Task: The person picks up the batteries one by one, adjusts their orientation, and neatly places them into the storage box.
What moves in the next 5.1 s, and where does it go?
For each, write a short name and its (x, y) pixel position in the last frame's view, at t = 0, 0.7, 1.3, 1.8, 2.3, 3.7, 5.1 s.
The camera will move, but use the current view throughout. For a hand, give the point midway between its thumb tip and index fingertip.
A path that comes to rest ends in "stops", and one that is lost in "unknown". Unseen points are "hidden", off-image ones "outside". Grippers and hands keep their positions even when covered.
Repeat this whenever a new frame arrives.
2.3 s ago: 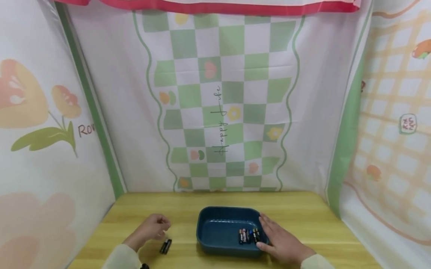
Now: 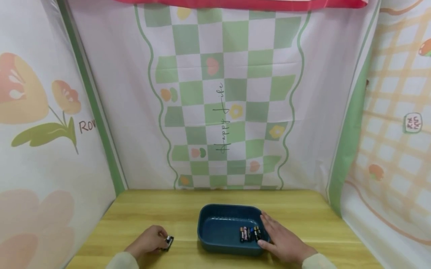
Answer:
black battery with silver tip: (166, 242) (167, 242) (166, 242) (163, 243) (165, 238) (185, 220) (209, 214)
left hand: (176, 242) (177, 242) (177, 242) (174, 242) (177, 235) (196, 216) (220, 211)

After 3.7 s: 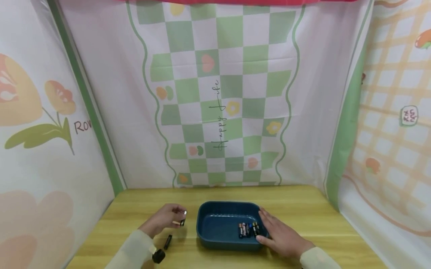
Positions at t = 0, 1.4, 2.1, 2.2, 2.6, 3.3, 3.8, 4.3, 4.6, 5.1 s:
black battery with silver tip: (183, 218) (207, 212) (215, 210) (216, 210) (221, 214) (228, 220) (232, 222) (234, 225) (236, 228) (237, 231)
left hand: (195, 214) (219, 208) (227, 208) (228, 208) (233, 212) (239, 218) (243, 219) (245, 223) stops

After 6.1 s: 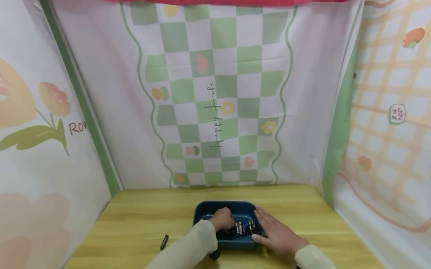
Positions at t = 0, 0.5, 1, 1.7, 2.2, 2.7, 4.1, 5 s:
left hand: (241, 224) (242, 224) (240, 223) (234, 216) (226, 217) (220, 218) (179, 229) (173, 232)

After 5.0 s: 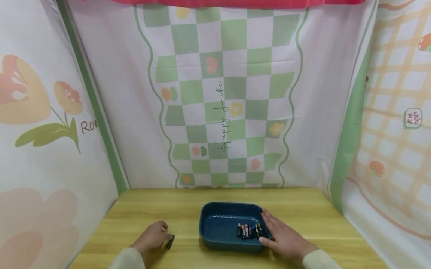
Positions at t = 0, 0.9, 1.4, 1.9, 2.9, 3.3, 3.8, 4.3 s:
black battery: (170, 242) (169, 241) (169, 238) (173, 239) (190, 222) (199, 215) (208, 213) (220, 214)
left hand: (179, 232) (182, 238) (182, 236) (185, 235) (201, 218) (209, 210) (219, 209) (231, 210)

